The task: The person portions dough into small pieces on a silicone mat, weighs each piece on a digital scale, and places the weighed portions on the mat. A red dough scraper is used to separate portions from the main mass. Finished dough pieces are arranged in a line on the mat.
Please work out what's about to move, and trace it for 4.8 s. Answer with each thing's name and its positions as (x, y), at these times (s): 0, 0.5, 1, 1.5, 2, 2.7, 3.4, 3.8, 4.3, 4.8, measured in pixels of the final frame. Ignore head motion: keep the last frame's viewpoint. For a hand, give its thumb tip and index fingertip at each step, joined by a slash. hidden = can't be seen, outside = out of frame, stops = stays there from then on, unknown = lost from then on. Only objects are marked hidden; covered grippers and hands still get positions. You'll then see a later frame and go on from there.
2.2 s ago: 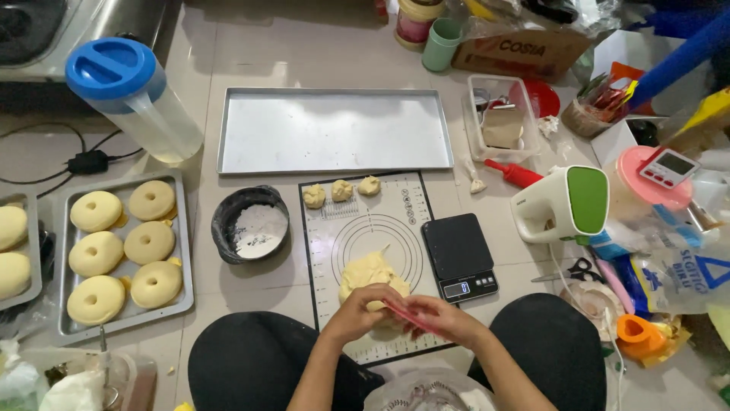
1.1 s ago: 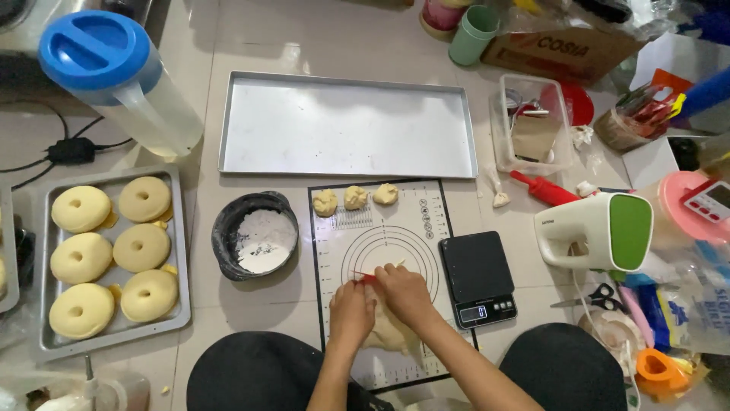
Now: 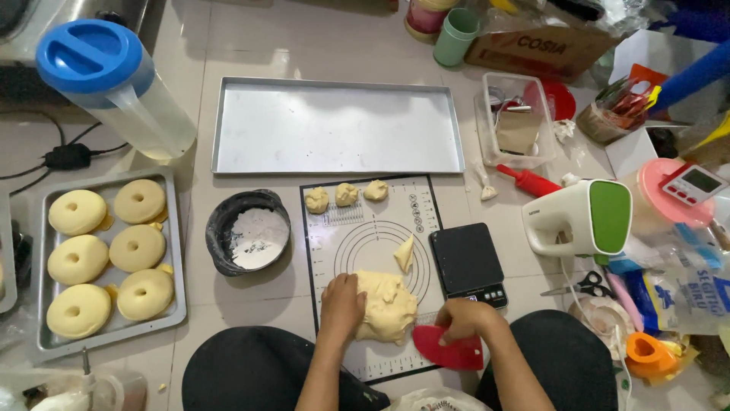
red dough scraper: (447, 347) (445, 348) (445, 348) (445, 348) (445, 348) (445, 348) (444, 355) (427, 302) (407, 277) (433, 300)
small dough piece: (404, 253) (402, 257) (479, 255) (475, 251) stops
left hand: (363, 293)/(359, 282) (363, 291)/(358, 283) (366, 297)/(360, 281) (364, 301)/(359, 284) (365, 300)/(360, 282) (366, 297)/(360, 272) (365, 304)/(362, 281) (373, 302)/(371, 280) (376, 296)/(374, 277) (373, 304)/(372, 283)
right hand: (447, 344)/(440, 328) (410, 264)/(407, 255) (480, 258)/(480, 250) (512, 285)/(532, 266) (468, 320)/(503, 264) (424, 322)/(409, 301) (450, 359)/(442, 333) (429, 303)/(434, 295) (411, 301)/(413, 286) (435, 299)/(441, 294)

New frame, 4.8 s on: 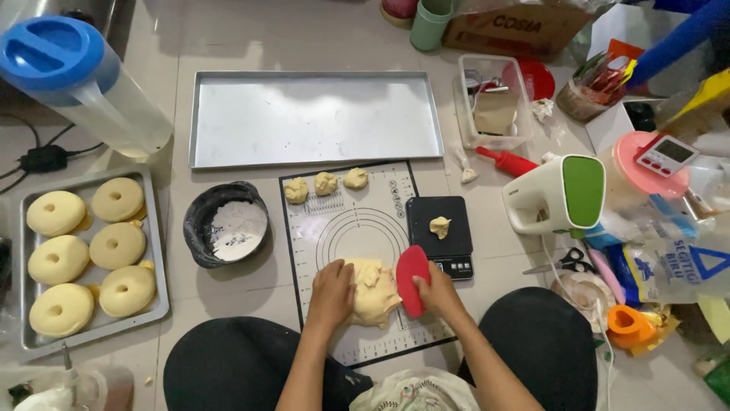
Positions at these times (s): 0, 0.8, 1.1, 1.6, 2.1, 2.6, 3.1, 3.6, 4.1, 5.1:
red dough scraper: (413, 279) (335, 263) (327, 262) (330, 262) (332, 264) (332, 265) (335, 263) (403, 348) (401, 354) (408, 349)
small dough scrap: hidden hidden (391, 286) (453, 212) hidden hidden hidden hidden hidden hidden
left hand: (353, 286)/(352, 266) (318, 258)/(315, 250) (311, 259)/(305, 251) (315, 259)/(310, 250) (319, 261)/(313, 251) (320, 262)/(314, 252) (321, 262)/(317, 253) (392, 339)/(402, 338) (403, 347)/(421, 329) (341, 265)/(338, 254)
right hand: (414, 278)/(421, 273) (406, 287)/(393, 270) (389, 287)/(386, 282) (471, 223)/(463, 210) (452, 231)/(465, 202) (469, 236)/(467, 228) (458, 241)/(457, 236) (404, 301)/(400, 296) (394, 288)/(401, 287) (450, 227)/(462, 209)

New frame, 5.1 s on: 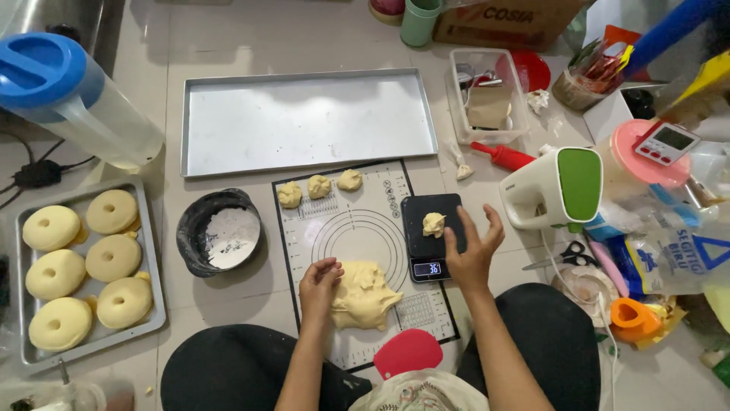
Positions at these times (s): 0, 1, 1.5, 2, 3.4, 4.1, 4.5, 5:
small dough piece: (433, 225) (433, 225) (433, 224) (460, 213) (437, 227) stops
right hand: (447, 229)/(458, 210) (460, 236)/(461, 228) (425, 236)/(436, 211) (469, 215)/(474, 198) (399, 298)/(392, 289) (399, 296)/(398, 294) (400, 275)/(398, 268) (458, 232)/(462, 226)

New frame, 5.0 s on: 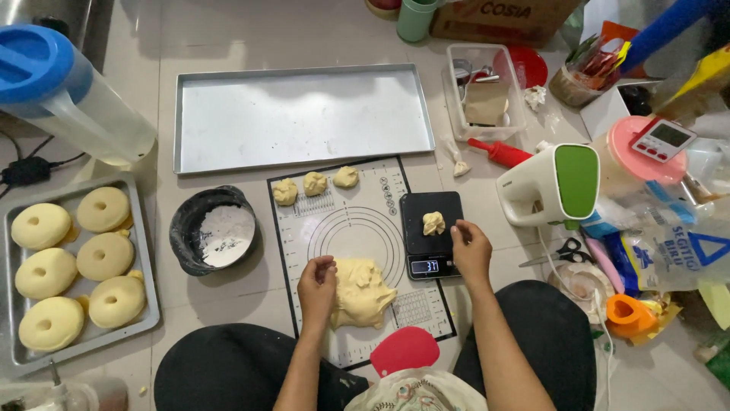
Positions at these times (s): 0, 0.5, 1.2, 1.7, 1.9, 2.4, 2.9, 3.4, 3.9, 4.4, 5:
right hand: (454, 229)/(458, 222) (404, 276)/(400, 265) (406, 266)/(404, 263) (425, 236)/(439, 210) (424, 231)/(432, 225) (470, 226)/(475, 212) (453, 227)/(454, 223) (442, 219)/(444, 219) (448, 217)/(456, 207) (452, 216)/(454, 214) (399, 249)/(396, 235)

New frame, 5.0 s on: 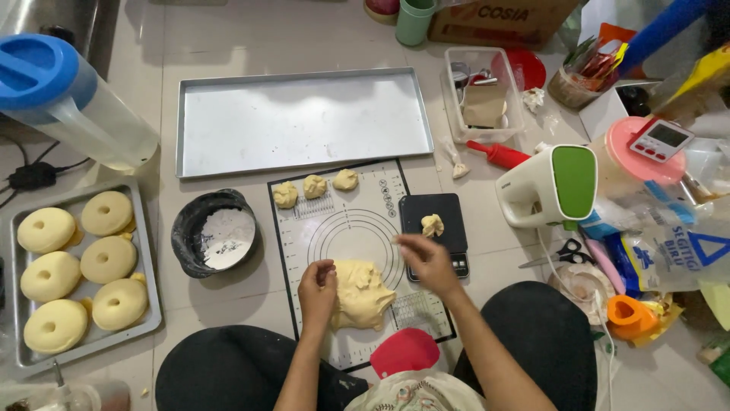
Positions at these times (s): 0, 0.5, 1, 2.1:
small dough piece: (431, 225) (431, 225) (427, 225) (374, 162)
left hand: (332, 275)/(333, 263) (329, 274)/(330, 262) (332, 274)/(333, 262) (330, 231)/(334, 224)
right hand: (398, 250)/(394, 236) (348, 290)/(353, 263) (417, 238)/(427, 216) (376, 168)/(376, 154)

